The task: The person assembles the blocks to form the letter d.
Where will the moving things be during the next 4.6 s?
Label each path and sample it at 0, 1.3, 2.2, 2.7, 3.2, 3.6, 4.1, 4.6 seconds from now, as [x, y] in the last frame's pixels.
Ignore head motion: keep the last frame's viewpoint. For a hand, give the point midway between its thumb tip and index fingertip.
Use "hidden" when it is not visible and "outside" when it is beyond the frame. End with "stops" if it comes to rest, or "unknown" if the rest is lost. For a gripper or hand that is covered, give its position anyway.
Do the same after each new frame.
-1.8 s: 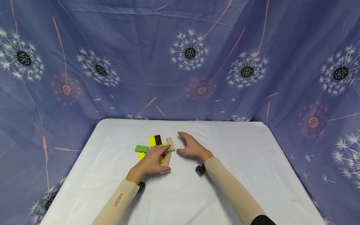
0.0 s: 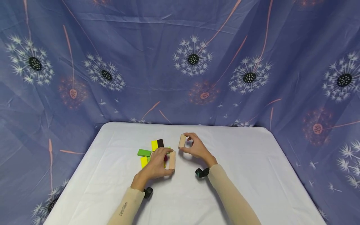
plain wooden block: [172, 161] [199, 166] [201, 167] [202, 168] stops
plain wooden block: [182, 141] [205, 140] [201, 149] [201, 152] stops
left hand: [173, 162] [200, 168] [202, 170] [202, 171] [202, 171] [203, 171] [194, 166] [187, 161]
right hand: [182, 142] [205, 140] [201, 150] [201, 153] [202, 154] [202, 154] [203, 157] [201, 162]

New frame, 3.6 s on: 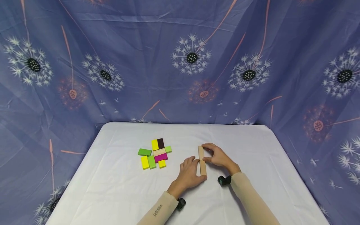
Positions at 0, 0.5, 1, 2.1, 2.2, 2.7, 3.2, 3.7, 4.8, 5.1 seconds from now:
yellow block: [145, 162] [145, 162] [145, 162] [145, 162] [145, 162] [145, 162] [145, 162] [147, 158] [187, 138] [192, 136]
left hand: [203, 169] [194, 165] [187, 160] [140, 160] [139, 161] [143, 163] [143, 165] [147, 159] [188, 139] [193, 137]
right hand: [202, 153] [203, 156] [201, 161] stops

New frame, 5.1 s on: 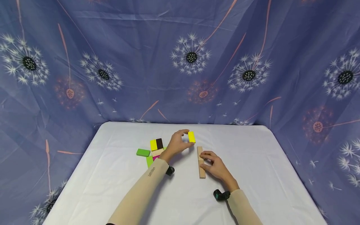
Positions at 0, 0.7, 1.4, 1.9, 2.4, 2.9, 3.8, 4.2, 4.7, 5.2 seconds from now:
yellow block: [191, 137] [196, 138] [199, 140] stops
left hand: [192, 137] [197, 139] [200, 141] [198, 141] [199, 140] [200, 140] [172, 140] [153, 142] [140, 150] [141, 151]

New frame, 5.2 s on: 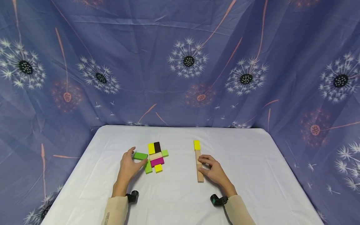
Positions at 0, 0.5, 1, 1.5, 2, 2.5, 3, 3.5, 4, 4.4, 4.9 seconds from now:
green block: [141, 156] [141, 156] [138, 155] [138, 155] [137, 155] [137, 155] [140, 145] [162, 135] [181, 133] [193, 132] [195, 133]
left hand: [139, 154] [140, 153] [133, 153] [135, 157] [135, 157] [135, 157] [138, 146] [161, 136] [181, 133] [192, 132] [195, 133]

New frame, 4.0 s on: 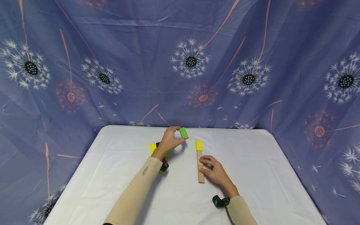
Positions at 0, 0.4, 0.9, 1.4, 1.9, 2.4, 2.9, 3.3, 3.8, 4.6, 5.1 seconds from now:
green block: [183, 133] [195, 132] [197, 133] [197, 134] stops
left hand: [183, 133] [195, 133] [197, 133] [197, 134] [197, 135] [197, 136] [193, 135] [183, 136] [166, 142] [152, 164] [149, 170]

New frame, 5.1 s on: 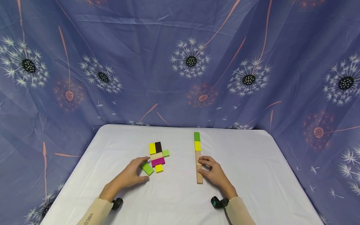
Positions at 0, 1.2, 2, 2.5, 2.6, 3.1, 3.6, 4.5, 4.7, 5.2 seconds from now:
light green block: [147, 169] [150, 174] [163, 165] [178, 155] [182, 153] [188, 148] stops
left hand: [148, 170] [150, 176] [163, 168] [179, 158] [183, 156] [189, 150] [190, 151] stops

